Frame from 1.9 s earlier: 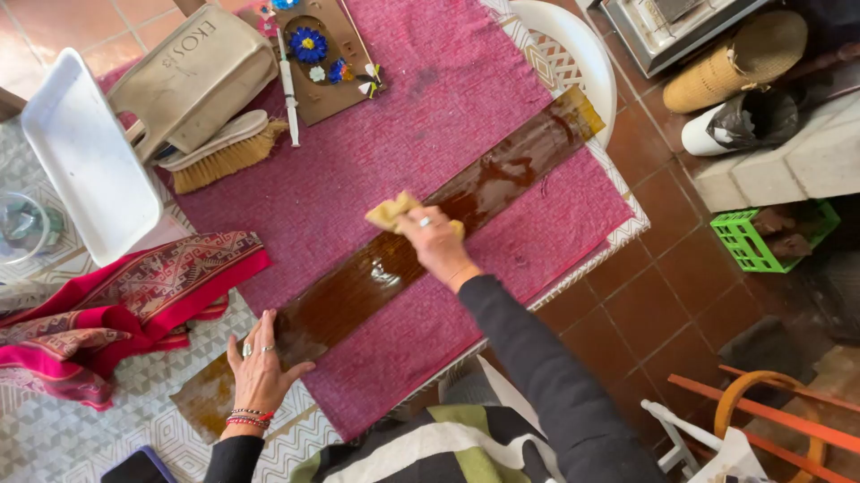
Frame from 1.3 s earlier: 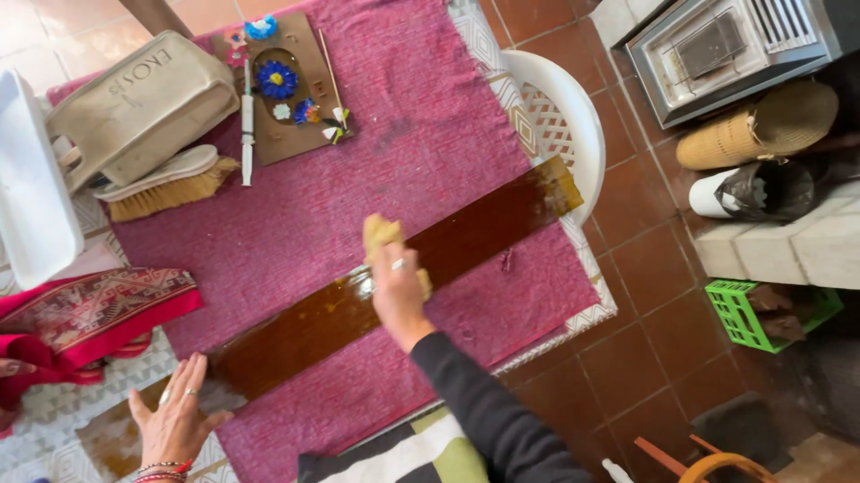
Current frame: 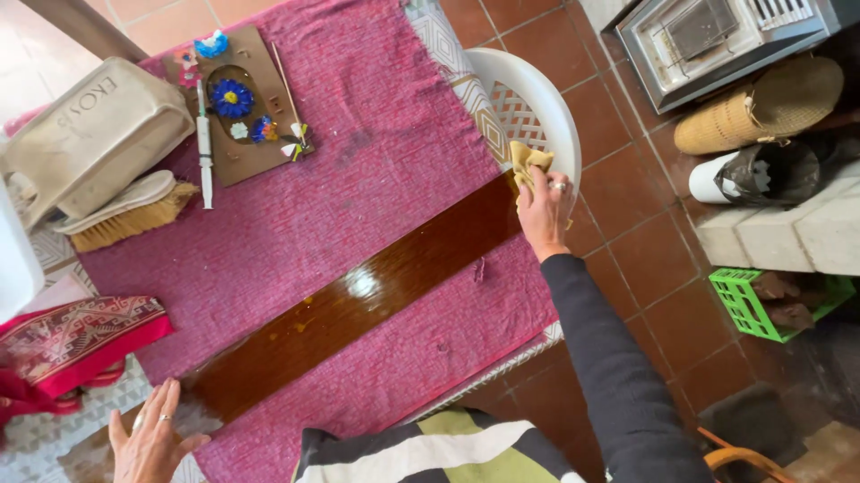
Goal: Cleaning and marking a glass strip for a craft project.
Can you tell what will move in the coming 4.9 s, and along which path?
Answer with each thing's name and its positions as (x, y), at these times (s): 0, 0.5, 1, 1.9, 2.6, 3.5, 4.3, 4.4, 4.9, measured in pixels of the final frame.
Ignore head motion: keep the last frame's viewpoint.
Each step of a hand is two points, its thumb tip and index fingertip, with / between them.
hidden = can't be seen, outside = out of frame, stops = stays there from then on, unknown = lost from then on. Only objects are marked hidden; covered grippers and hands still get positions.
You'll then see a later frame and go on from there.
amber glass strip: (333, 317) (321, 325) (347, 319) (434, 260) (440, 231) (383, 249) stops
yellow cloth: (529, 164) (536, 181) (566, 182) (666, 154) (560, 155) (147, 348) (217, 312) (160, 335) (364, 260)
left hand: (202, 437)/(169, 383) (200, 446)/(173, 374) (201, 456)/(178, 380) (310, 351)/(312, 288) (302, 348)/(274, 286) (217, 434)/(154, 426) (209, 431)/(129, 413) (209, 433)/(128, 413) (205, 429)/(120, 413)
right hand: (522, 186)/(531, 167) (533, 173)/(548, 173) (564, 163)/(579, 166) (669, 133)/(679, 138) (559, 165)/(566, 160) (135, 364)/(145, 357) (201, 320)/(208, 288) (148, 346)/(152, 328) (363, 245)/(374, 241)

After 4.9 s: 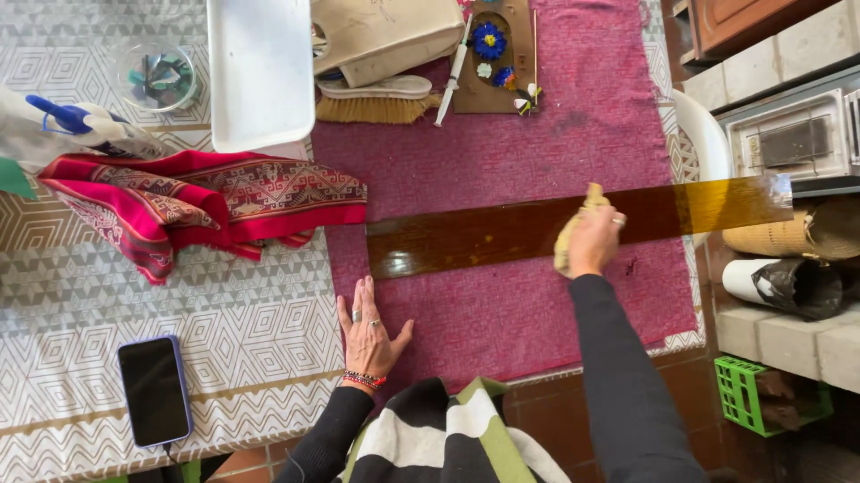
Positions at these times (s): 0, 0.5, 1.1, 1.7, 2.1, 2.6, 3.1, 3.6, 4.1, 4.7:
amber glass strip: (571, 225) (571, 225) (571, 225) (571, 225) (571, 225) (592, 238) (577, 233) (590, 233) (563, 244) (563, 244)
yellow cloth: (578, 225) (370, 234) (564, 218) (484, 216) (620, 222) (478, 327) (563, 292) (571, 225) (352, 257) (436, 209)
red patterned cloth: (202, 204) (202, 204) (202, 204) (202, 204) (202, 204) (202, 204) (202, 204) (202, 204) (202, 204) (188, 221)
left hand: (411, 322)/(363, 281) (410, 329)/(358, 286) (407, 321)/(360, 283) (415, 321)/(372, 283) (419, 321)/(377, 282) (467, 254)/(455, 220) (494, 285)/(498, 224) (389, 303)/(350, 243) (369, 280)/(323, 248) (163, 226)/(58, 291)
right hand: (585, 213)/(596, 212) (365, 251)/(373, 231) (578, 213)/(609, 206) (481, 217)/(483, 217) (621, 212)/(633, 219) (462, 337)/(452, 326) (568, 299)/(562, 289) (553, 228)/(574, 215) (365, 278)/(362, 266) (451, 150)/(450, 154)

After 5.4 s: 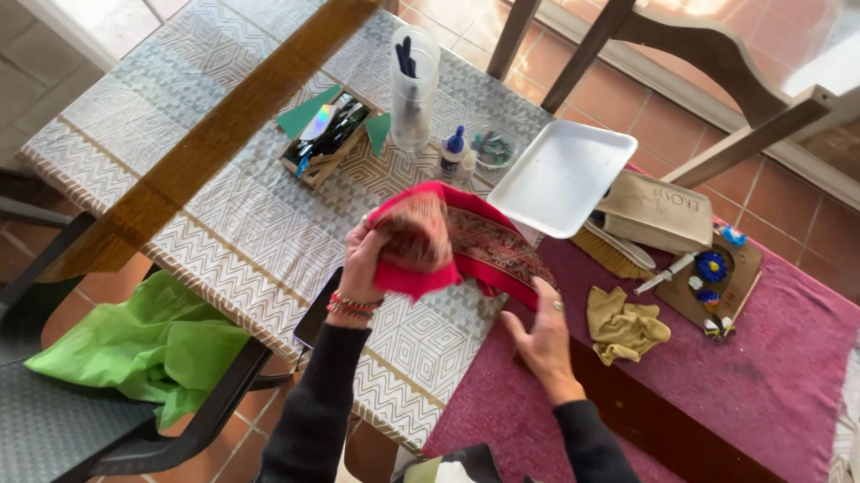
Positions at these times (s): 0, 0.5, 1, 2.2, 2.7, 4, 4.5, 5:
yellow cloth: (625, 325) (625, 325) (625, 325) (625, 325) (625, 325) (625, 325) (643, 316) (674, 349)
red patterned cloth: (450, 241) (412, 282) (336, 240) (284, 229) stops
scrubbing brush: (614, 250) (614, 250) (614, 250) (611, 267) (636, 295) (531, 176) (526, 171) (526, 171)
tall plastic container with tools: (413, 87) (413, 87) (413, 87) (413, 87) (413, 87) (390, 96) (344, 105) (482, 197)
left hand: (386, 228)/(396, 219) (317, 273)/(338, 261) (322, 226)/(332, 207) (519, 282)/(518, 280) (542, 246)/(545, 251) (383, 93)/(373, 81) (325, 114)/(317, 105) (459, 215)/(463, 167)
right hand: (504, 313)/(537, 278) (442, 312)/(448, 287) (408, 350)/(409, 319) (633, 285)/(653, 273) (668, 305)/(692, 301) (531, 191)/(547, 196) (572, 301)/(585, 292) (678, 361)/(697, 357)

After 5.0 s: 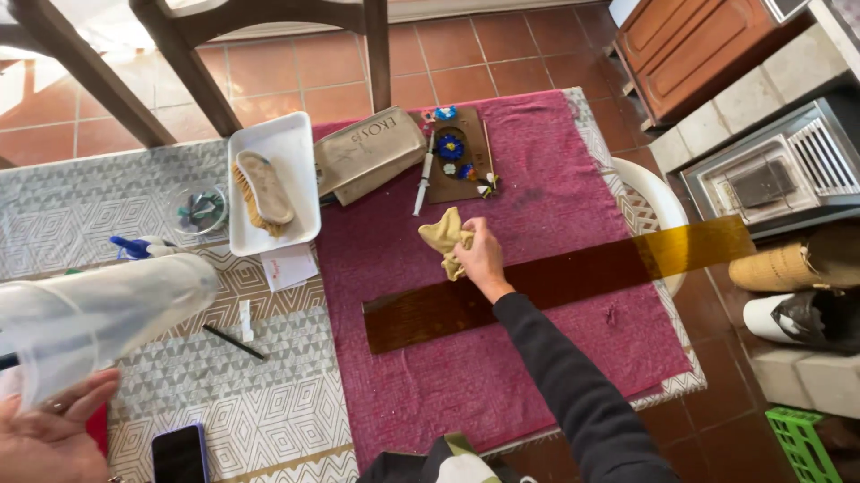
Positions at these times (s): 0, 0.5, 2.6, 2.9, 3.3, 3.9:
yellow cloth: (447, 239) (543, 176) (562, 200) stops
tall plastic container with tools: (101, 319) (362, 278) hidden outside outside outside
left hand: (51, 377)/(32, 323) (358, 287)/(335, 240) unknown
right hand: (461, 241)/(470, 227) (562, 187)/(571, 159) (635, 479)/(627, 458) outside/(736, 468) outside outside

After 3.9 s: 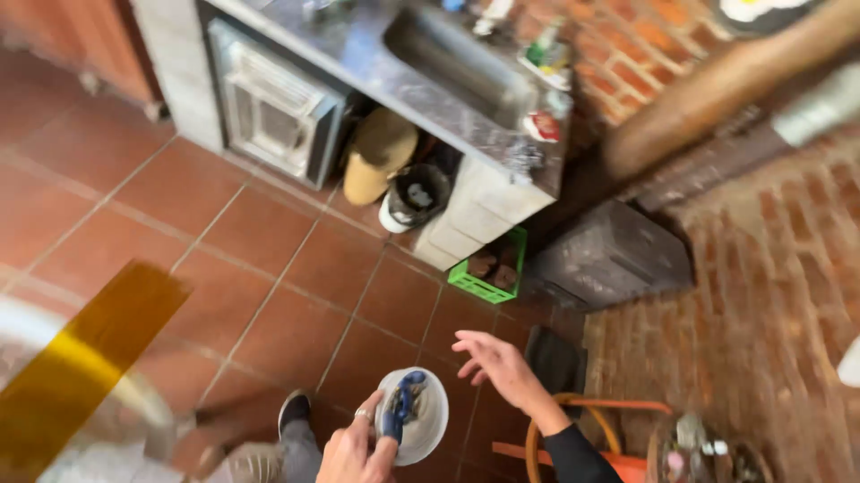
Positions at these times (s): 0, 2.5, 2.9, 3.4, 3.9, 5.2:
tall plastic container with tools: (410, 415) hidden hidden outside outside outside

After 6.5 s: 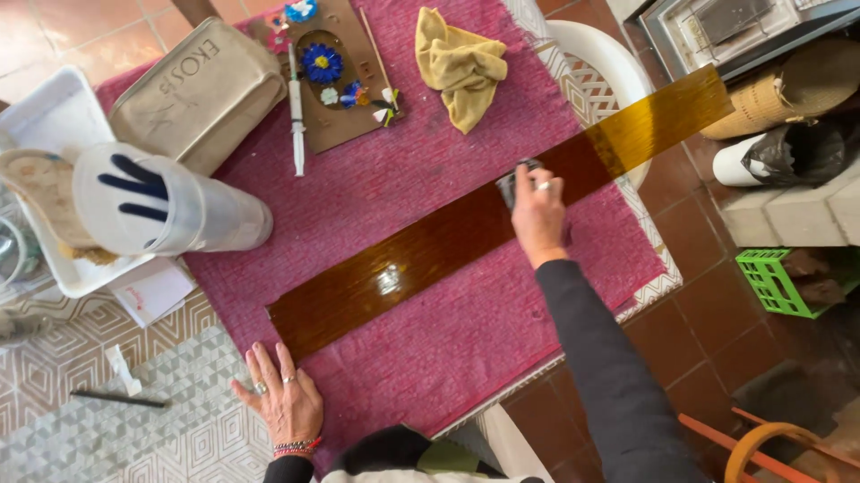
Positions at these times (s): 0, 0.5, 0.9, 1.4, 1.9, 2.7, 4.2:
black and white patterned rag: (520, 184) (463, 235) (670, 114) (551, 166) (684, 103) (350, 274) outside
left hand: (301, 373)/(279, 344) (302, 375)/(285, 349) (286, 370)/(271, 348) (303, 371)/(287, 352) (296, 377)/(281, 356) (271, 443)/(242, 416) outside
right hand: (523, 191)/(521, 170) (401, 282)/(389, 255) (581, 174)/(573, 157) (452, 248)/(442, 225) (661, 129)/(667, 108) (392, 248)/(374, 238) (197, 243)/(196, 230)

